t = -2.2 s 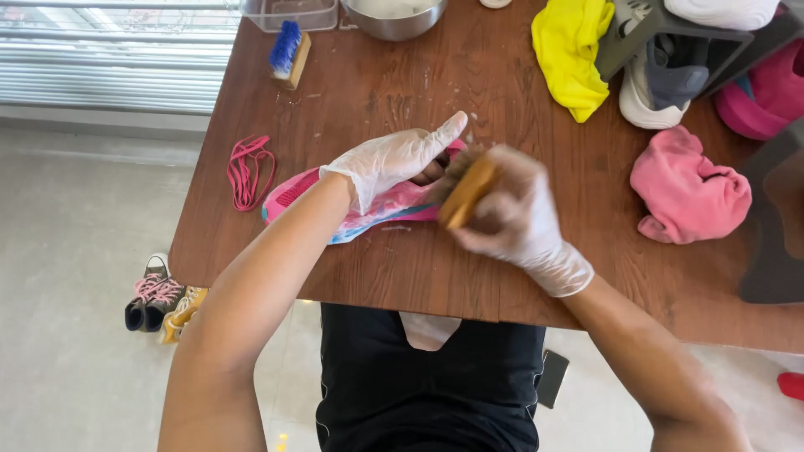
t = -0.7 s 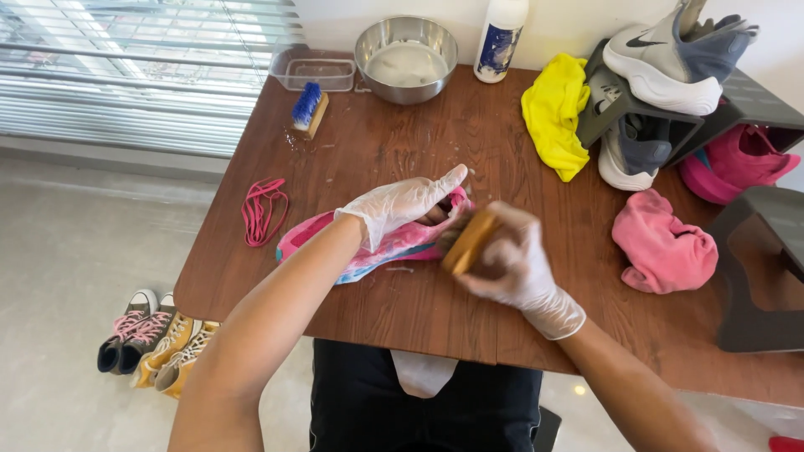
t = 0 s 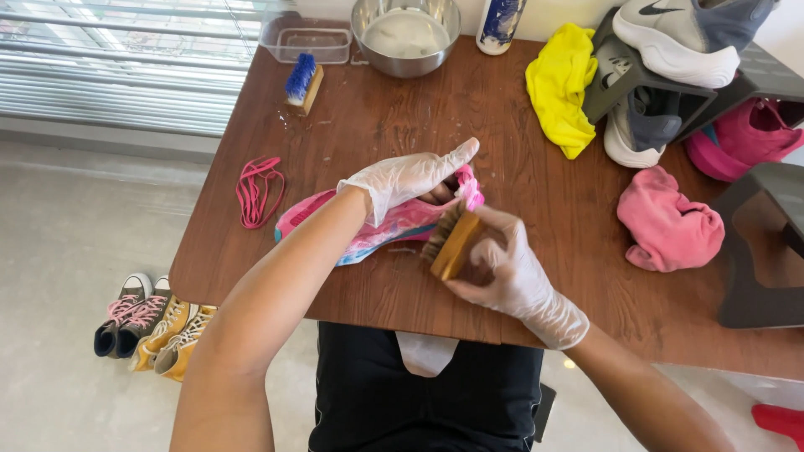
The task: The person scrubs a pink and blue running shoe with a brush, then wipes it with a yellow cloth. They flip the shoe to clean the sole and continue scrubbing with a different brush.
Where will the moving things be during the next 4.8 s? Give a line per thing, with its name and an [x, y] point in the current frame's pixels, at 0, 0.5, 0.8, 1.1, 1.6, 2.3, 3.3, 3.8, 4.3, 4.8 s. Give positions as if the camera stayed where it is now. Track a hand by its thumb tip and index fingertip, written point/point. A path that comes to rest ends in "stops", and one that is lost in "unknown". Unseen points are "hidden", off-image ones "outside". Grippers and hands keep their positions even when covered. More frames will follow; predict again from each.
pink and blue running shoe: [382, 221] [382, 222] [380, 223] [377, 222] [378, 222] [379, 225] [383, 229] [392, 235] [389, 245] [386, 249]
wooden brush with brown bristles: [451, 241] [446, 250] [454, 238] [494, 211] [476, 215] [486, 216] [497, 215] [474, 200] [436, 245] [426, 244]
left hand: [471, 145]/[460, 196] [467, 145]/[458, 196] [471, 146]/[460, 195] [469, 150]/[457, 197] [470, 154]/[457, 200] [461, 156]/[438, 204] [482, 190]/[469, 233] [417, 346]/[405, 318] [398, 336]/[377, 314] [373, 348]/[391, 300]
right hand: [449, 279]/[480, 260] [432, 287]/[474, 267] [433, 280]/[479, 261] [464, 243]/[515, 241] [454, 246]/[500, 244] [477, 263]/[514, 235] [495, 253]/[522, 227] [478, 241]/[491, 193] [453, 290]/[453, 243] [452, 279]/[463, 252]

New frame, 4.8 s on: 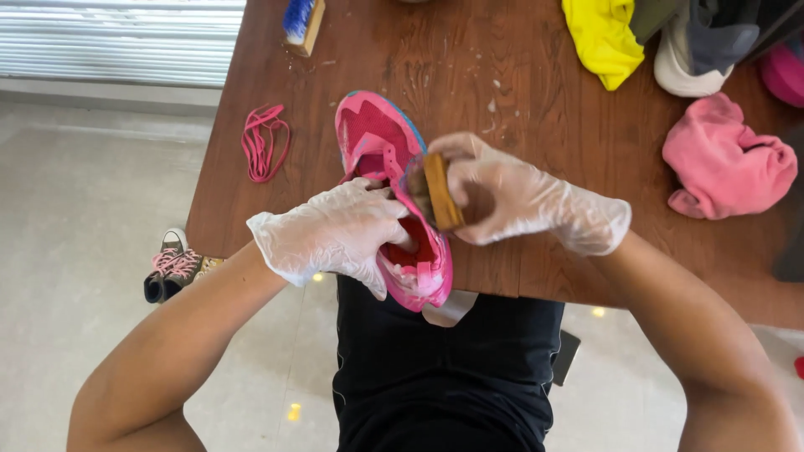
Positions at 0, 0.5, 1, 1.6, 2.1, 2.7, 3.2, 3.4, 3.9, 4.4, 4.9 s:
pink and blue running shoe: [394, 198] [391, 198] [425, 149] [410, 148] [408, 146] [409, 150] [401, 151] [400, 151] [400, 151] [400, 153] [393, 154]
wooden brush with brown bristles: [435, 192] [429, 204] [578, 95] [447, 168] [474, 119] [537, 50] [487, 62] outside [512, 76] [498, 33] [483, 90]
left hand: [383, 300]/[401, 252] [381, 289]/[397, 247] [500, 130]/[436, 155] [435, 98]/[433, 145] [435, 103]/[443, 128] [433, 111]/[441, 121] [449, 168]/[408, 166] [450, 171]/[397, 159] [443, 122]/[447, 141] [450, 138]/[451, 141] [431, 108]/[442, 142]
right hand: [463, 230]/[474, 200] [467, 234]/[462, 208] [557, 145]/[618, 113] [440, 204]/[480, 181] [453, 157]/[498, 142] [503, 99]/[550, 81] [508, 101]/[502, 58] [519, 56]/[534, 7] [495, 130]/[538, 95] [499, 91]/[514, 49] [468, 140]/[515, 117]

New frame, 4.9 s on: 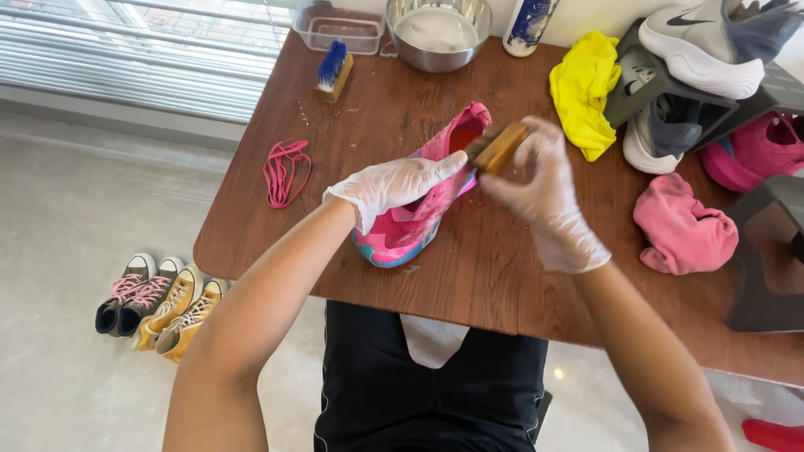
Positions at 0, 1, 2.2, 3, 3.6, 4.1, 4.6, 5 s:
wooden brush with brown bristles: [496, 148] [537, 123] [497, 129] [489, 137] [466, 183] [463, 187] [468, 174] [467, 165]
left hand: [466, 156]/[460, 187] [447, 166]/[442, 174] [439, 165]/[435, 163] [435, 159]/[434, 162] [437, 157]/[433, 160] [445, 157]/[443, 170] [445, 149]/[440, 172] [445, 146]/[437, 172]
right hand: [480, 188]/[522, 173] [511, 153]/[551, 142] [476, 160]/[513, 145] [477, 175]/[503, 163] [473, 213]/[493, 192] [473, 218]/[494, 194] [469, 210]/[494, 190] [466, 203]/[490, 180]

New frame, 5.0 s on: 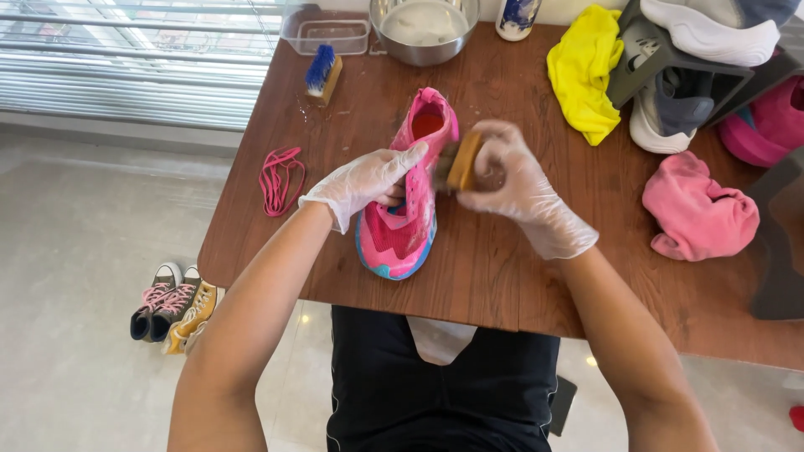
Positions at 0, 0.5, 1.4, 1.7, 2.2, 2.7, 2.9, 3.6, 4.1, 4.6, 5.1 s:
wooden brush with brown bristles: [459, 162] [477, 132] [444, 155] [450, 131] [445, 158] [428, 218] [442, 173] [417, 222] [437, 185] [459, 159] [458, 173]
right hand: [460, 201]/[483, 176] [455, 178]/[488, 159] [440, 201]/[464, 174] [439, 192]/[460, 161] [444, 210]/[460, 176] [434, 258]/[447, 220] [434, 225]/[454, 192] [418, 262]/[444, 229] [433, 232]/[461, 208] [449, 200]/[480, 189] [458, 214]/[489, 197]

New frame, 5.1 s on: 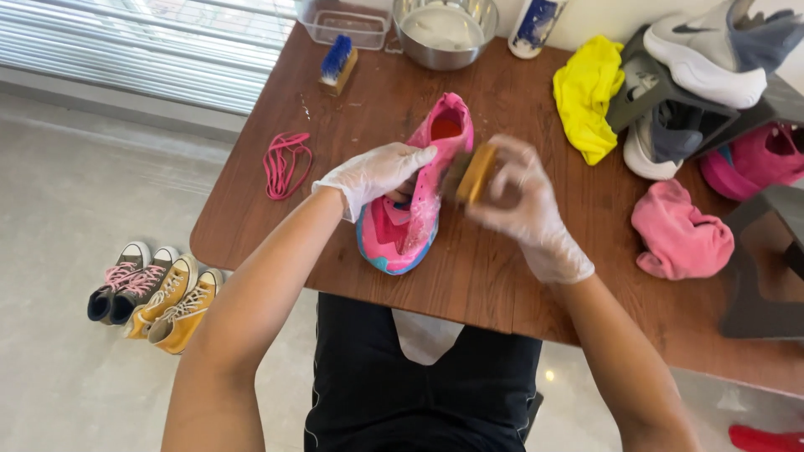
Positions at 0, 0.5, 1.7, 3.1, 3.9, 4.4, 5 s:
pink and blue running shoe: [413, 187] [413, 190] [415, 189] [432, 185] [445, 184] stops
wooden brush with brown bristles: [471, 175] [451, 220] [546, 249] [572, 232] [459, 220] [419, 249] [451, 229]
left hand: [440, 150]/[438, 170] [439, 151]/[437, 167] [456, 170]/[423, 158] [450, 152]/[430, 152] [473, 176]/[457, 193] [473, 174]/[465, 189] [469, 175]/[462, 186]
right hand: [468, 214]/[499, 200] [457, 258]/[480, 231] [552, 277]/[576, 270] [581, 254]/[604, 256] [443, 253]/[483, 243] [409, 277]/[454, 263] [431, 258]/[474, 257]

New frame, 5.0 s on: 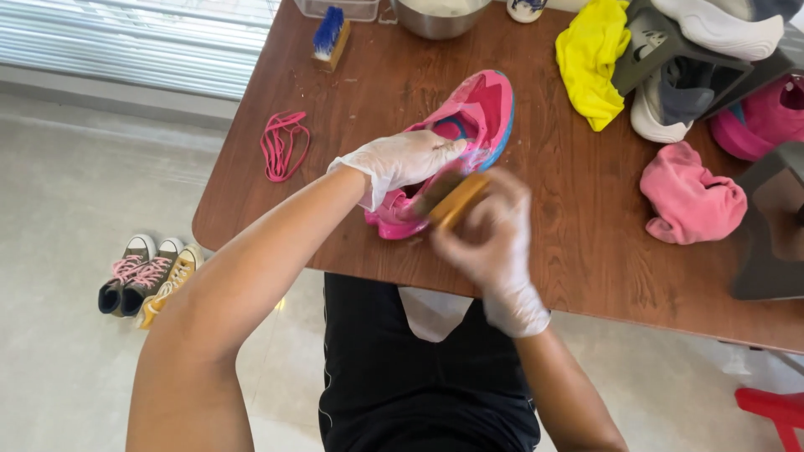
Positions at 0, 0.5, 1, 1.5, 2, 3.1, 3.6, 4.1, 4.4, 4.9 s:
pink and blue running shoe: [443, 156] [444, 161] [443, 175] [442, 175] [440, 175] [439, 176] [440, 178] [435, 179] stops
wooden brush with brown bristles: [452, 201] [465, 200] [508, 176] [544, 126] [492, 167] [522, 154] [516, 169] [501, 181] [480, 198] [529, 127]
left hand: [469, 145]/[462, 158] [467, 151]/[457, 165] [454, 195]/[434, 198] [458, 196]/[418, 209] [463, 206]/[434, 211] [457, 206]/[434, 208] [457, 210]/[428, 213] [457, 209]/[424, 215] [455, 204]/[420, 211] [451, 202]/[419, 204]
right hand: [433, 232]/[477, 229] [444, 237]/[484, 227] [485, 217]/[520, 200] [515, 169]/[541, 149] [495, 201]/[511, 167] [515, 198]/[534, 172] [513, 199]/[534, 177] [494, 212]/[514, 189] [478, 219]/[498, 191] [518, 168]/[538, 135]

